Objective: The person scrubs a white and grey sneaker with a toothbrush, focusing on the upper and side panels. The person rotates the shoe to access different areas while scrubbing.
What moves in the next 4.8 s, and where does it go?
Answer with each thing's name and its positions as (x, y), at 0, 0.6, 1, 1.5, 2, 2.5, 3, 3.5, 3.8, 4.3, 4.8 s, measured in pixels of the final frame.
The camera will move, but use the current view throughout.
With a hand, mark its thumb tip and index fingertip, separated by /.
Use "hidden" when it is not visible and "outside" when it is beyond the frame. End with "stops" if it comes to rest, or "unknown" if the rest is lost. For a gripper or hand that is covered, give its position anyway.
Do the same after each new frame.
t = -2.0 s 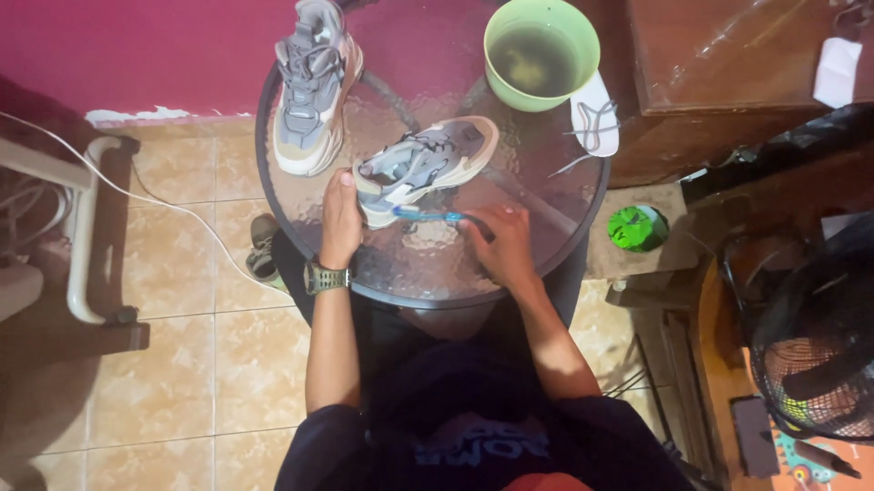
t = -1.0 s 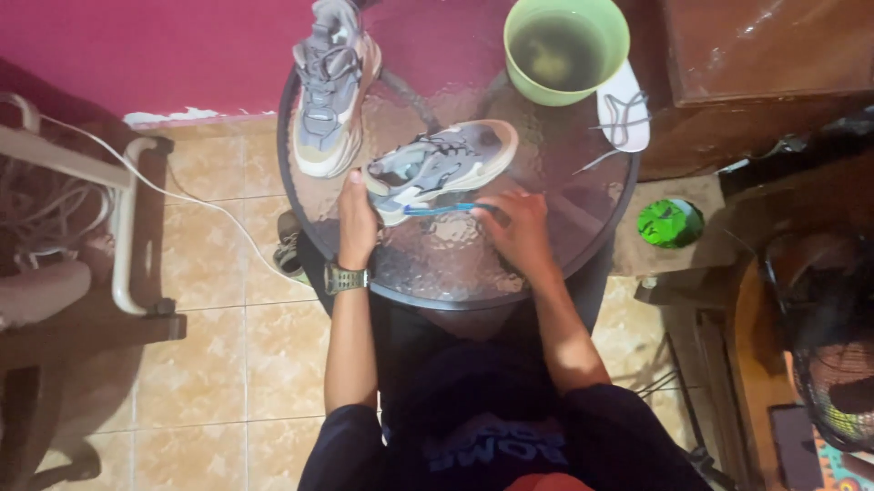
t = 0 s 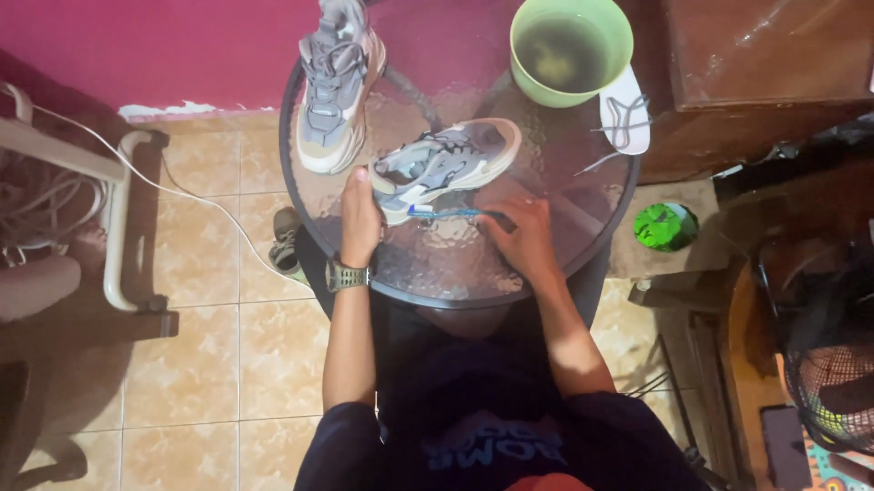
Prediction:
blue toothbrush: (459, 213) (445, 217) (480, 198) (501, 193) (511, 186) (514, 185) (503, 191) (528, 176) (511, 187) (523, 179) (504, 193)
left hand: (359, 173)/(380, 174) (356, 174)/(378, 181) (356, 173)/(379, 179) (399, 185)/(381, 175) (390, 176)/(378, 178) (394, 172)/(383, 182) (395, 177)/(383, 183) stops
right hand: (478, 220)/(481, 212) (465, 222)/(467, 210) (501, 205)/(504, 196) (523, 200)/(526, 193) (528, 193)/(534, 189) (531, 193)/(537, 191) (519, 200)/(525, 195) (542, 186)/(552, 181) (527, 192)/(533, 190) (533, 187)/(536, 189) (520, 199)/(524, 198)

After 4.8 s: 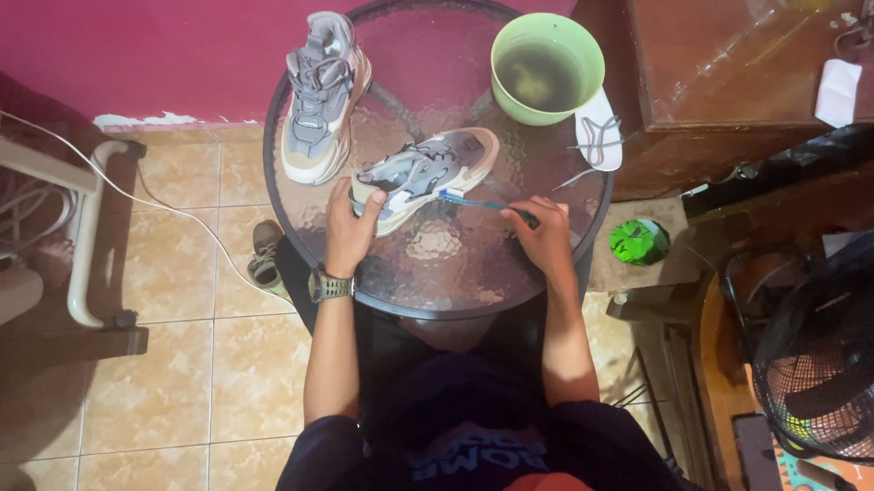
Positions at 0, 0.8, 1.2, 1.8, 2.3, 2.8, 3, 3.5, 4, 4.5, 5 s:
white and grey sneaker: (423, 175) (422, 175) (428, 172) (430, 175) (437, 178) (444, 179) (443, 178) (440, 180) (439, 179) stops
blue toothbrush: (488, 205) (494, 194) (474, 213) (471, 223) (482, 216) (465, 224) (446, 243) (445, 239) (443, 236) (441, 230) (446, 217)
left hand: (384, 190)/(373, 190) (385, 188)/(373, 189) (419, 223)/(377, 188) (420, 224)/(379, 178) (421, 227)/(389, 180) (419, 225)/(394, 179) (414, 222)/(393, 179) (411, 222)/(391, 180) (411, 223)/(390, 177) (419, 227)/(389, 177) (420, 225)/(385, 176)
right hand: (503, 211)/(507, 211) (506, 210)/(500, 210) (488, 224)/(486, 220) (486, 230)/(484, 227) (503, 236)/(493, 215) (491, 252)/(484, 242) (462, 262)/(451, 252) (469, 258)/(457, 248) (466, 257)/(454, 244) (459, 249)/(449, 236) (462, 236)/(459, 222)

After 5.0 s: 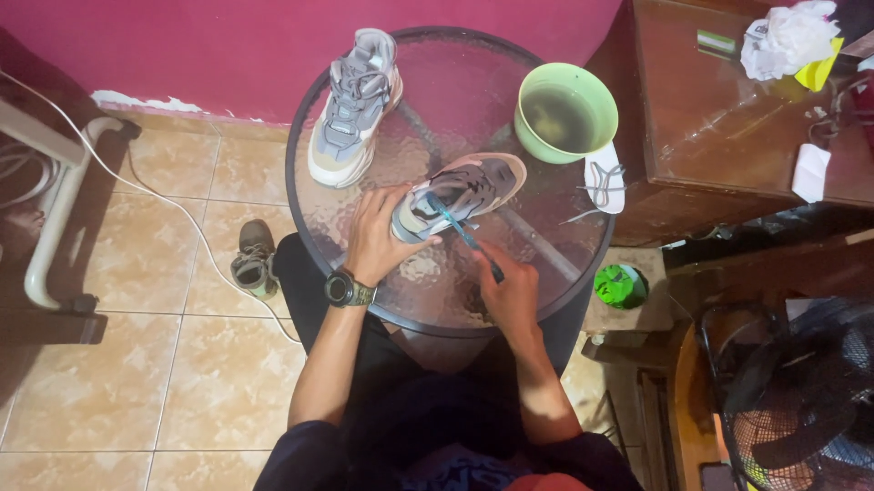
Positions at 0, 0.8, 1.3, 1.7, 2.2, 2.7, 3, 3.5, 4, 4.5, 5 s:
blue toothbrush: (464, 236) (459, 237) (468, 233) (470, 236) (472, 234) (469, 233) (467, 233) (483, 235) (489, 239) (505, 223) (525, 210)
right hand: (477, 256)/(476, 243) (466, 254)/(464, 241) (477, 247)/(478, 237) (479, 250)/(478, 240) (479, 249)/(479, 240) (476, 248)/(475, 241) (474, 245)/(474, 237) (488, 248)/(488, 241) (500, 254)/(496, 245) (512, 243)/(513, 234) (533, 224)/(529, 218)

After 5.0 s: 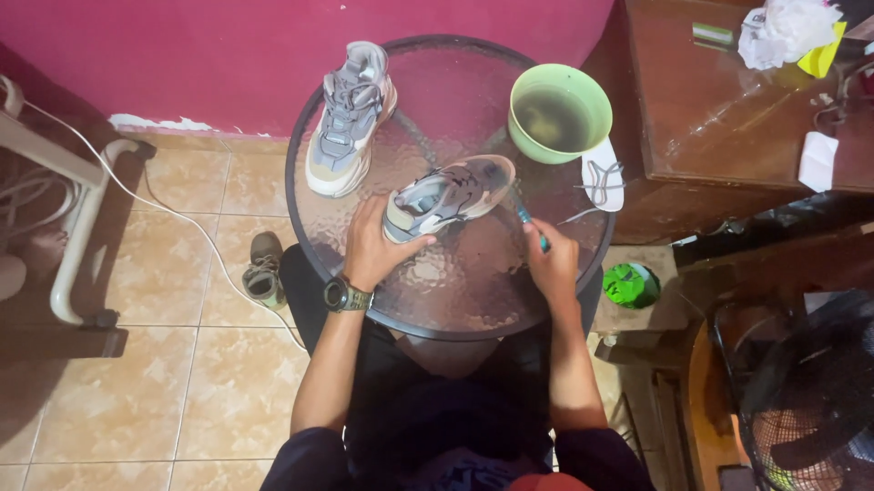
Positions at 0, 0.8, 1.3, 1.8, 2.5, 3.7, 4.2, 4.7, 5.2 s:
blue toothbrush: (522, 213) (521, 214) (522, 202) (522, 191) (512, 205) (511, 201) (510, 204) (532, 188) (518, 199)
right hand: (530, 227)/(526, 221) (528, 225)/(528, 216) (526, 214)/(526, 205) (529, 210)/(533, 202) (519, 223)/(519, 213) (516, 220)/(517, 205) (518, 218)/(519, 209) (537, 208)/(544, 204) (523, 215)/(529, 213)

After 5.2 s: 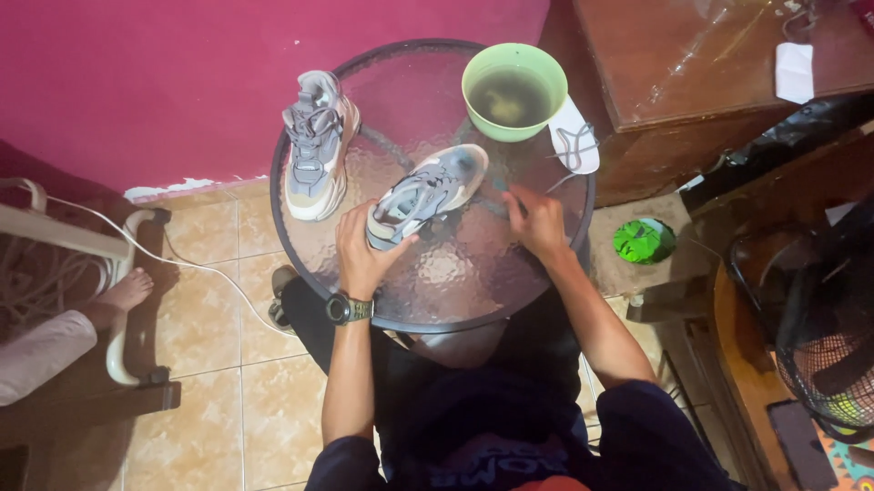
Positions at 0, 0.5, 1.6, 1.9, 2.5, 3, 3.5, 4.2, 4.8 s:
blue toothbrush: (494, 183) (487, 185) (490, 179) (485, 185) (496, 174) (497, 171) (489, 180) (459, 195) (480, 188)
right hand: (502, 197)/(509, 193) (498, 201)/(503, 197) (501, 196)/(504, 192) (495, 199)/(497, 193) (507, 192)/(510, 186) (511, 189)/(512, 185) (502, 196)/(504, 192) (481, 200)/(478, 193) (493, 197)/(493, 192)

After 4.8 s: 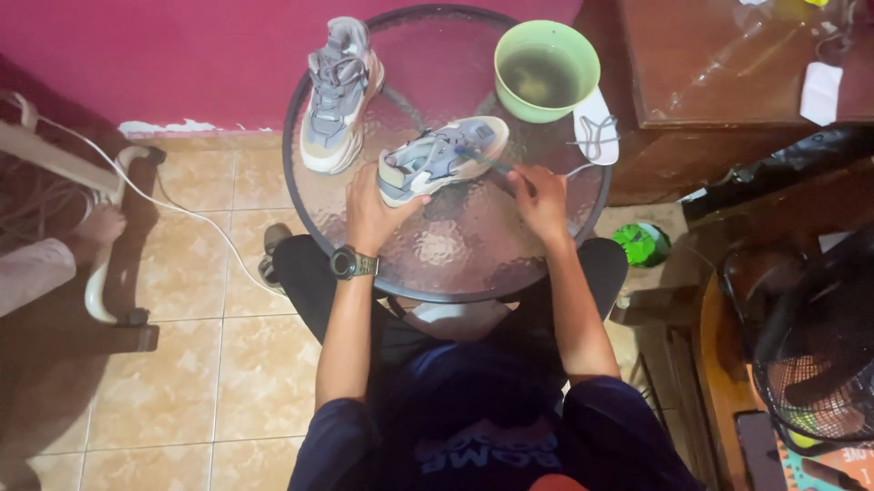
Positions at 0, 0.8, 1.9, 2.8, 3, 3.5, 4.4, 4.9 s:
blue toothbrush: (498, 165) (481, 187) (457, 200) (459, 191) (477, 170) (465, 179) (447, 180) (445, 193)
left hand: (432, 202)/(389, 169) (432, 205)/(390, 167) (431, 215)/(386, 165) (423, 200)/(377, 158) (419, 194)/(374, 157) stops
right hand: (510, 175)/(510, 171) (490, 195)/(492, 190) (472, 199)/(475, 193) (478, 198)/(477, 193) (492, 181)/(489, 179) (477, 192)/(474, 191) (458, 190)/(459, 187) (457, 204)/(460, 198)

